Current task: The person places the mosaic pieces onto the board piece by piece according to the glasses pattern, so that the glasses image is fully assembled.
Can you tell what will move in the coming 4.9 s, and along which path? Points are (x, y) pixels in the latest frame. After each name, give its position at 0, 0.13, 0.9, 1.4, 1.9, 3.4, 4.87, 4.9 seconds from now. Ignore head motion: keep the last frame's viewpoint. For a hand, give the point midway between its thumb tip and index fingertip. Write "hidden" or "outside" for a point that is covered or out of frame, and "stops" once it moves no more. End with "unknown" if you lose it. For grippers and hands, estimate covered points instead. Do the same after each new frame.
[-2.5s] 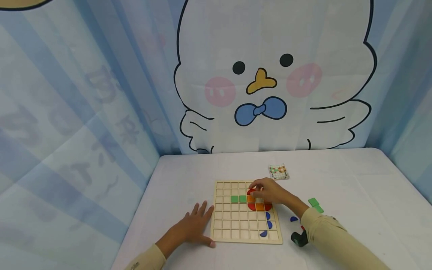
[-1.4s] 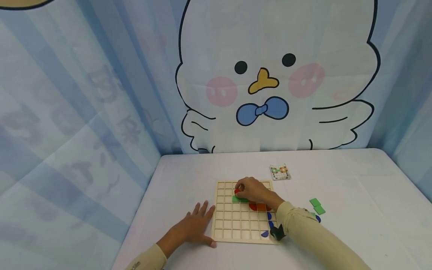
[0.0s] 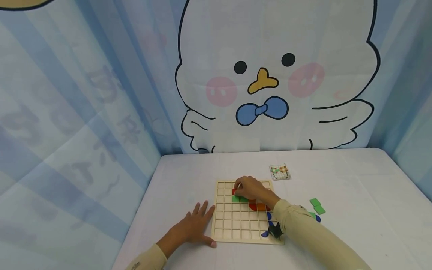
green square piece: (315, 202) (315, 202) (315, 202) (315, 202) (316, 201) (279, 193) (239, 191) (238, 191)
right hand: (236, 191) (237, 191) (286, 191) (310, 200) (312, 200) (277, 192) (240, 189) (239, 189)

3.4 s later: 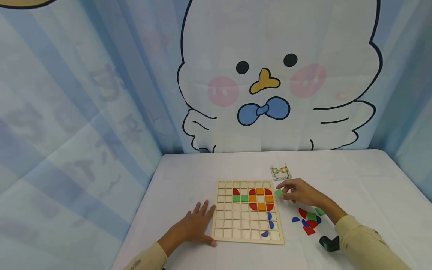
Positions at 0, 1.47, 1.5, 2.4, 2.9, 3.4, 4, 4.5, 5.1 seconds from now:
green square piece: (279, 194) (239, 190) (239, 190) (228, 190) stops
right hand: (277, 192) (240, 189) (240, 189) (229, 191) (230, 191) (229, 191) (253, 191) (293, 207) (298, 213)

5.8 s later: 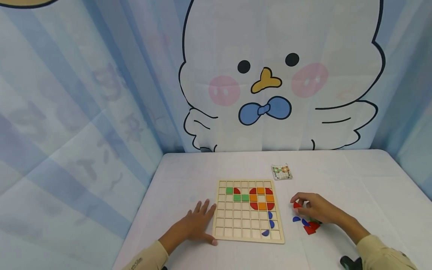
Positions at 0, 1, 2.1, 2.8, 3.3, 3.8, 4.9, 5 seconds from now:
red quarter-circle piece: (297, 205) (260, 196) (229, 190) (223, 190) stops
right hand: (292, 208) (259, 195) (230, 190) (224, 190) (225, 191) (224, 190) (296, 191) (302, 196)

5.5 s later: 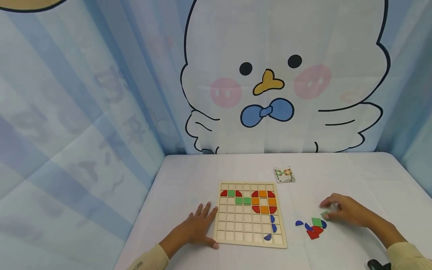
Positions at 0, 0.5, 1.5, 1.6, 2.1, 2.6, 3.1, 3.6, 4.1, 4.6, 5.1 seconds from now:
green square piece: (325, 214) (327, 216) (317, 208) (313, 206) (288, 203) (272, 204) (260, 201) (243, 201) (231, 200) (224, 200) (223, 200)
right hand: (321, 210) (324, 215) (314, 209) (310, 207) (288, 204) (272, 203) (261, 200) (245, 201) (234, 199) (227, 200) (226, 200)

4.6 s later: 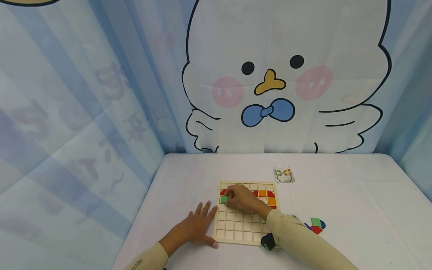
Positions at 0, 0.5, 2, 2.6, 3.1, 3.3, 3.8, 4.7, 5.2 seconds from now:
red quarter-circle piece: (312, 234) (312, 234) (312, 234) (311, 234) (310, 233) (309, 233) (304, 228) (272, 217) (258, 214)
right hand: (227, 200) (226, 199) (276, 200) (307, 228) (306, 233) (305, 235) (298, 230) (269, 218) (255, 215)

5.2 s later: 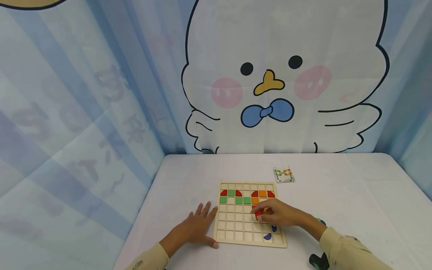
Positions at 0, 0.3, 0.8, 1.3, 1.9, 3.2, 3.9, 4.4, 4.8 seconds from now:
red quarter-circle piece: (259, 214) (252, 215) (238, 212) (229, 209) (224, 208) stops
right hand: (255, 215) (249, 216) (237, 210) (228, 210) (225, 210) (225, 207) (239, 207) (280, 205) (310, 216)

